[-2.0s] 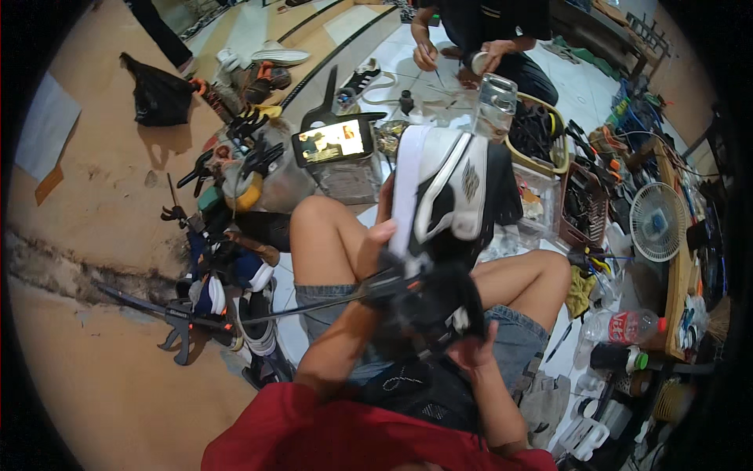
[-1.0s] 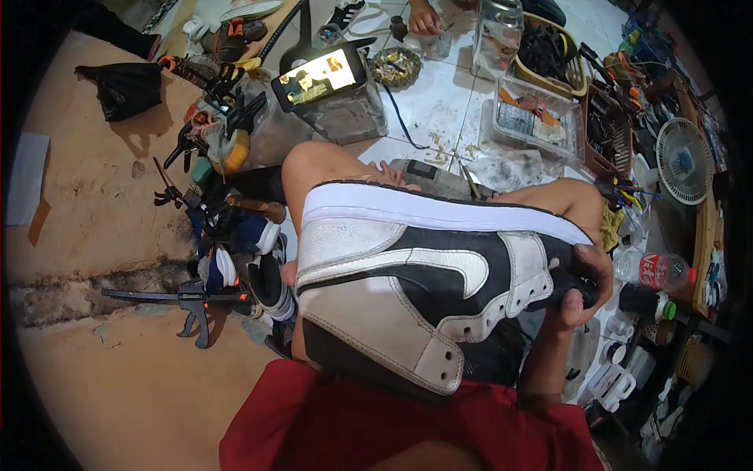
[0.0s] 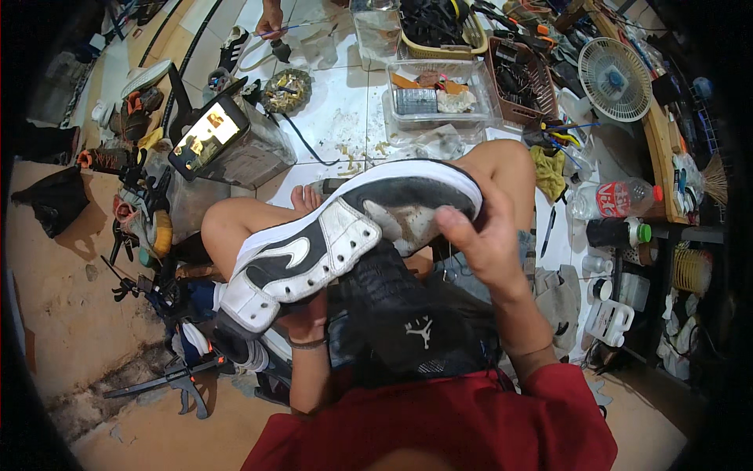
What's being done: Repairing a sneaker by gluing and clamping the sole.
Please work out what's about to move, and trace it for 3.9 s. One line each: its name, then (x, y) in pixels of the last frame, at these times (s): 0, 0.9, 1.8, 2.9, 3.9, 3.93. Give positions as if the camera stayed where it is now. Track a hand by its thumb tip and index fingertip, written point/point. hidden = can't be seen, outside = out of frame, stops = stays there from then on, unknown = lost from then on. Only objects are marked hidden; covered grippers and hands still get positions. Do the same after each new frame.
black and white high-top sneaker with bar clamp attached: (347, 253) (360, 233) (335, 298) (309, 307) (297, 312) (293, 314)
right hand: (435, 214)/(427, 167) (513, 160)/(450, 145) (369, 292)/(350, 240) (414, 189)/(409, 181) (520, 65)/(534, 59) (518, 62)/(530, 54)

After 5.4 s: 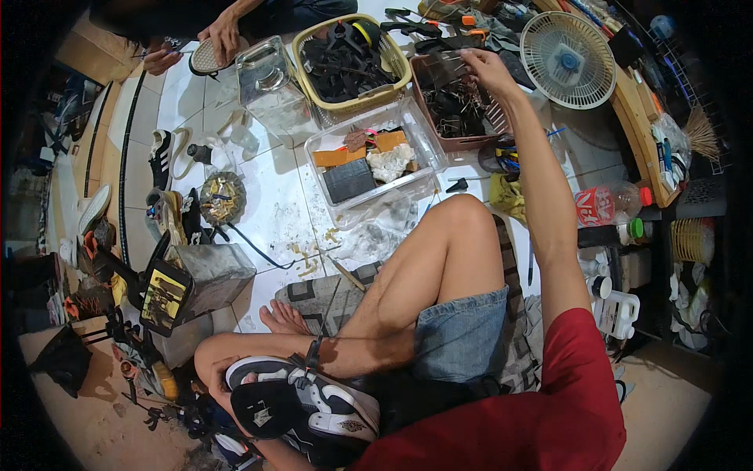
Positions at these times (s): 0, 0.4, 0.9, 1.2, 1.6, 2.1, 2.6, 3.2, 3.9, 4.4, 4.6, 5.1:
black and white high-top sneaker with bar clamp attached: (306, 407) (305, 406) (310, 406) (316, 392) (325, 400) (325, 400) (325, 400) (316, 392) (323, 393) (359, 396) (360, 398) (372, 395)
large black binder clip: hidden (449, 77) (450, 92) (411, 240) (341, 363) (435, 184) (478, 139) (480, 130) (566, 243) (340, 416) (340, 416) (359, 419)
large black binder clip: hidden hidden (446, 120) (392, 297) (337, 358) (304, 306) (434, 105) hidden hidden hidden hidden hidden
left hand: (260, 317)/(263, 306) (263, 314)/(265, 303) (253, 372)/(237, 362) (271, 351)/(259, 319) (379, 380)/(330, 322) (319, 308)/(326, 284) (446, 123)/(418, 94) (250, 352)/(242, 343) (296, 406)/(258, 406) (349, 411)/(307, 416) (350, 414)/(308, 418) (374, 418)/(315, 418)
right hand: (455, 56)/(449, 56) (445, 63)/(444, 68) (474, 53)/(450, 66) (447, 203)/(433, 222) (331, 388)/(383, 354) (526, 130)/(457, 169) (500, 129)/(486, 106) (505, 117)/(476, 104) (613, 222)/(560, 193) (334, 414)/(326, 392) (350, 417)/(336, 385) (397, 428)/(392, 394)

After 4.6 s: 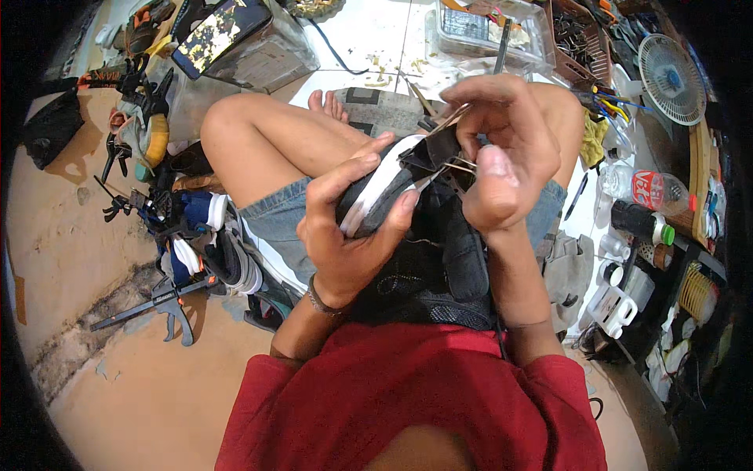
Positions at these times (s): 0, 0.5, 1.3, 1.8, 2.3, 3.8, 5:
black and white high-top sneaker with bar clamp attached: (406, 200) (422, 203) (440, 213) (449, 216) (444, 219) (434, 214) (444, 200)
large black binder clip: (437, 150) (460, 165) (474, 150) (478, 144) (478, 159) (458, 161) (463, 147)
left hand: (413, 189)/(366, 158) (441, 207)/(380, 157) (470, 219)/(414, 186) (469, 217)/(434, 179) (459, 222)/(420, 188) (428, 219)/(386, 187) (455, 236)/(402, 161)
right hand: (466, 142)/(457, 103) (540, 166)/(512, 152) (592, 90)/(492, 109) (620, 94)/(511, 97) (644, 182)/(507, 103) (496, 184)/(494, 110) (488, 166)/(454, 126)

